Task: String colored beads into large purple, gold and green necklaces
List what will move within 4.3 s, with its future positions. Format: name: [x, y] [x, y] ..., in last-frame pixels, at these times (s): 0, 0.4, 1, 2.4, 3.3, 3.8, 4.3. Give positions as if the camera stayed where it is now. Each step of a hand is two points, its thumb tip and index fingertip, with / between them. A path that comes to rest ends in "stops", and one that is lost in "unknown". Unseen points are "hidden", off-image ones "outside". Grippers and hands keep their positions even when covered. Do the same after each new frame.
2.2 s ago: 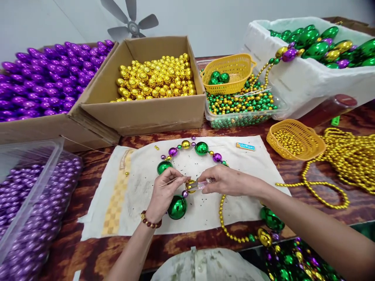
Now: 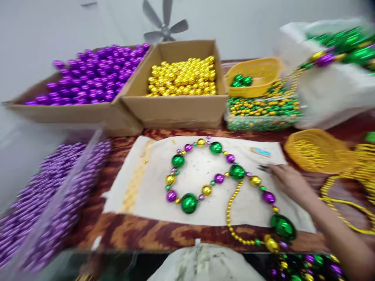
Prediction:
large purple, gold and green bead necklace: [220, 179] [220, 179] [220, 174] [195, 147] [194, 149] [193, 151] [192, 145]
blue and orange lighter: [261, 152] [256, 149] [233, 154] hidden hidden hidden [181, 130]
right hand: [274, 174]/[267, 169] [263, 150]/[261, 150] [237, 158]/[231, 156] [175, 120]/[171, 122] [170, 121]/[175, 128] [171, 123]/[175, 129] [178, 117]/[176, 132]

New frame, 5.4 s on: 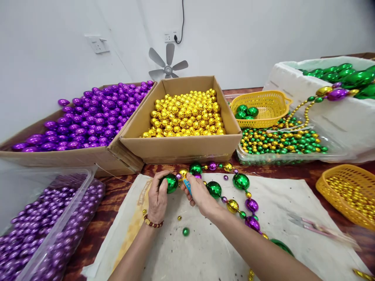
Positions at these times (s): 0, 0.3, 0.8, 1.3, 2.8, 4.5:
large purple, gold and green bead necklace: [214, 190] [214, 190] [214, 190] hidden [277, 244] hidden
blue and orange lighter: [187, 185] [186, 186] [185, 186] [250, 182] [304, 211] hidden
right hand: [187, 174]/[182, 189] [188, 175]/[182, 190] [187, 172]/[180, 189] [252, 185]/[251, 188] [264, 275]/outside unknown

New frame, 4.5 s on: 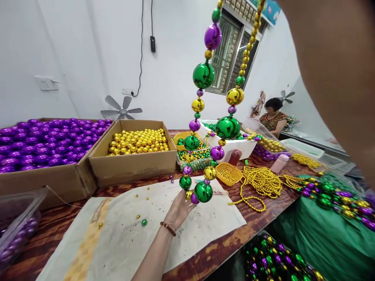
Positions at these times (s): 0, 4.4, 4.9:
left hand: [183, 190]/[189, 188] [93, 213]/[99, 210] [86, 209]/[90, 213]

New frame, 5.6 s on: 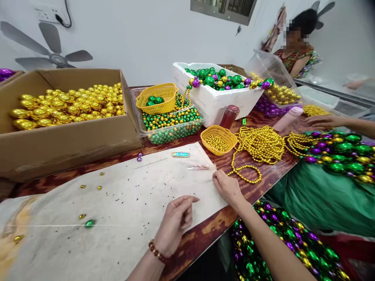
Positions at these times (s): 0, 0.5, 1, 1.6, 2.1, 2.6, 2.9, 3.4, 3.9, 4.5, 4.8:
long strand of small gold beads: [243, 169] [230, 177] [227, 176] [227, 175] [228, 175] [231, 173] [233, 171] [231, 174] [228, 178] [222, 186] [223, 187]
thin white thread: [88, 226] [99, 228] [83, 231] [81, 232] [92, 230] [104, 231] hidden hidden hidden [91, 218] [91, 217]
left hand: [194, 198]/[200, 200] [181, 190]/[186, 188] [173, 190]/[178, 185] [178, 194]/[183, 191] [183, 194]/[188, 195] [192, 197]/[192, 208] [191, 196]/[191, 199] unknown
right hand: [216, 178]/[216, 179] [198, 195]/[196, 198] [186, 208]/[183, 211] [187, 214]/[186, 220] [195, 211]/[190, 211] [197, 198]/[190, 197] [200, 206]/[194, 208] [192, 191]/[185, 180] [192, 200]/[182, 187] [185, 186]/[182, 188] [193, 179]/[190, 180]

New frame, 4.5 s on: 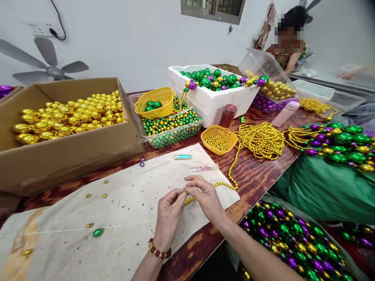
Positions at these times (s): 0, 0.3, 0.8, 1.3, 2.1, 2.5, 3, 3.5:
long strand of small gold beads: [226, 185] [227, 186] [229, 186] [230, 188] [223, 188] [221, 193] [208, 199] [196, 215]
thin white thread: [100, 227] [99, 226] [92, 236] [65, 245] [11, 251] outside outside outside
small green bead: [98, 233] [98, 233] [98, 233] [98, 233] [98, 233] [98, 233] [98, 233] [94, 242]
left hand: [186, 193]/[189, 196] [183, 191]/[187, 197] [188, 196]/[191, 200] [178, 194]/[181, 197] [142, 205]/[145, 203] [123, 223]/[131, 221] outside outside
right hand: [189, 188]/[186, 190] [196, 181]/[194, 182] [203, 174]/[202, 176] [198, 174]/[196, 176] [159, 212]/[156, 216] [175, 221]/[173, 221] [148, 274]/[151, 261] [91, 246]/[93, 242]

